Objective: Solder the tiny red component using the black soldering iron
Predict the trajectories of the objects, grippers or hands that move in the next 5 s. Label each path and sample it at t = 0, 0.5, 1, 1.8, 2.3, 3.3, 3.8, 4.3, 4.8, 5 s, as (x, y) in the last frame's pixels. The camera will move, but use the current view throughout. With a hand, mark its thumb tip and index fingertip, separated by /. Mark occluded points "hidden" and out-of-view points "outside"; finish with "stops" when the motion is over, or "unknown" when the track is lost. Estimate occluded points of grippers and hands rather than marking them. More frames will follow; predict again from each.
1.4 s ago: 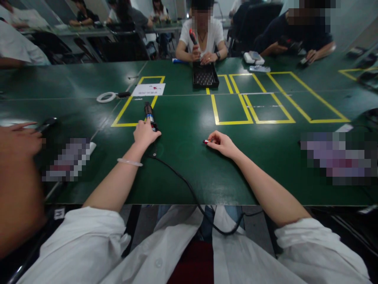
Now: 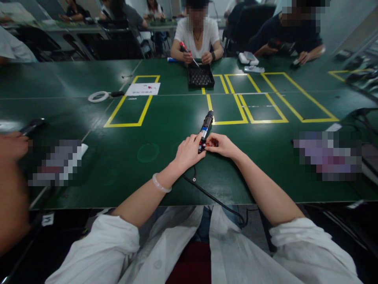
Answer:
black corded tool with blue label: (206, 130) (206, 130) (207, 130) (170, 120) (128, 114) (121, 112) stops
tiny red component: (205, 145) (204, 145) (204, 144) hidden hidden hidden (119, 120) hidden hidden hidden
left hand: (204, 151)/(202, 135) (204, 151)/(203, 134) (207, 148)/(203, 133) (170, 134)/(165, 122) (132, 124)/(122, 119) (125, 123)/(117, 119) (122, 123)/(115, 122) unknown
right hand: (205, 150)/(208, 145) (206, 147)/(208, 145) (206, 144)/(207, 144) (207, 142)/(208, 143) (207, 142)/(208, 143) (206, 143)/(207, 144) (206, 143)/(207, 144) (206, 143)/(207, 144) (205, 145)/(202, 141) (203, 150)/(200, 145)

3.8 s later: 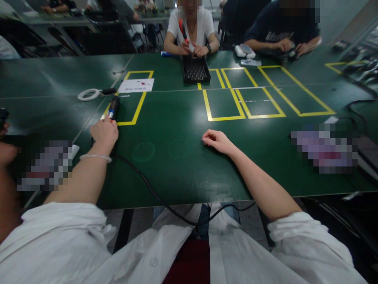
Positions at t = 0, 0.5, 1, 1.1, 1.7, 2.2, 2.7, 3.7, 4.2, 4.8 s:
black corded tool with blue label: (112, 110) (113, 112) (113, 112) (113, 112) (113, 112) (113, 112) (113, 112) (113, 112) (119, 112) (169, 119)
tiny red component: (112, 119) hidden hidden hidden (199, 143) stops
right hand: (203, 140)/(204, 141) (203, 141)/(204, 141) (203, 142)/(200, 139) (201, 148)/(197, 142) (199, 147)/(200, 142) (199, 145)/(200, 140) stops

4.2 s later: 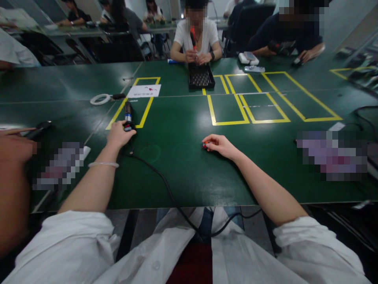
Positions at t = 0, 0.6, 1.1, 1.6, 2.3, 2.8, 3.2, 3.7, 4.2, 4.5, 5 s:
black corded tool with blue label: (128, 116) (175, 123) (200, 130) (201, 131) (200, 131) (200, 130) (199, 129) (167, 123) (132, 118) (129, 118) (129, 118)
tiny red component: (204, 145) (203, 145) (206, 142) (206, 144) (202, 145) (187, 142) (176, 139) (163, 136) (149, 133) (141, 132) (129, 129)
left hand: (136, 131)/(129, 123) (179, 141)/(174, 129) (201, 151)/(199, 136) (204, 152)/(200, 137) (204, 152)/(200, 136) (208, 143)/(200, 137) (202, 145)/(197, 133) (171, 136)/(163, 126) (138, 129)/(129, 124) (132, 129)/(124, 123) (132, 131)/(124, 122)

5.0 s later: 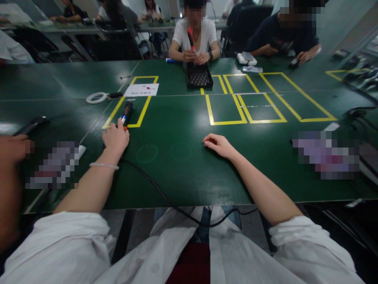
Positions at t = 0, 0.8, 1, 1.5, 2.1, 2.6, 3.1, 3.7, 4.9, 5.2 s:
black corded tool with blue label: (125, 117) (129, 121) (134, 123) (148, 129) (186, 133) (186, 129) (186, 129) (186, 129) (187, 129) (185, 132)
tiny red component: (125, 129) (132, 132) (139, 135) (157, 141) (190, 148) (201, 140) (204, 145) (201, 146) (190, 148) hidden
left hand: (129, 130)/(120, 121) (137, 134)/(129, 125) (142, 136)/(136, 128) (160, 141)/(155, 135) (193, 149)/(192, 140) (203, 144)/(197, 150) (204, 149)/(199, 148) (197, 149)/(197, 140) (196, 153)/(190, 133) (196, 149)/(193, 141)
right hand: (205, 143)/(204, 144) (205, 143)/(203, 144) (205, 143)/(204, 143) (204, 144)/(203, 144) (205, 143)/(204, 143) (203, 143)/(201, 139) (203, 142)/(206, 144) (202, 146)/(204, 143) (195, 149)/(190, 149) (196, 146)/(193, 145)

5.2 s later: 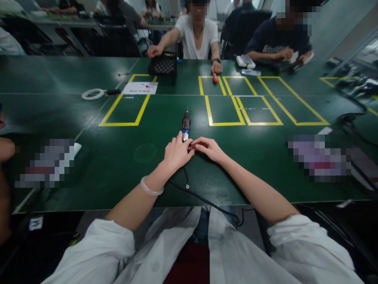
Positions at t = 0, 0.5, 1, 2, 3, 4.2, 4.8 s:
black corded tool with blue label: (185, 132) (178, 130) (134, 119) (114, 116) (110, 120) stops
left hand: (195, 150)/(193, 142) (183, 148)/(184, 139) (145, 135)/(141, 127) (120, 133)/(112, 126) (176, 131)/(180, 127) (195, 142)/(194, 144) (195, 141)/(194, 143)
right hand: (195, 146)/(192, 145) (194, 138)/(196, 143) (196, 136)/(198, 142) (195, 139)/(199, 147) (195, 139)/(198, 145) (193, 147)/(196, 142) (196, 142)/(198, 142)

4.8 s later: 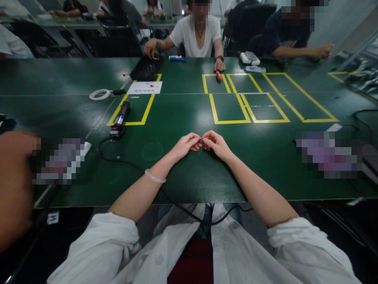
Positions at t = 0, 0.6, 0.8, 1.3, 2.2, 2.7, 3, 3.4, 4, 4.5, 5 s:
black corded tool with blue label: (120, 119) (120, 119) (120, 119) (120, 119) (123, 117) (134, 118) (166, 121) (194, 128) (198, 131) stops
left hand: (201, 139)/(200, 141) (201, 143)/(198, 139) (201, 143)/(198, 140) (199, 140)/(197, 137) (133, 133)/(120, 128) (147, 133)/(133, 125) (172, 138)/(164, 128) (195, 148)/(191, 133) (198, 151)/(196, 135) (200, 149)/(196, 134) (199, 145)/(197, 131)

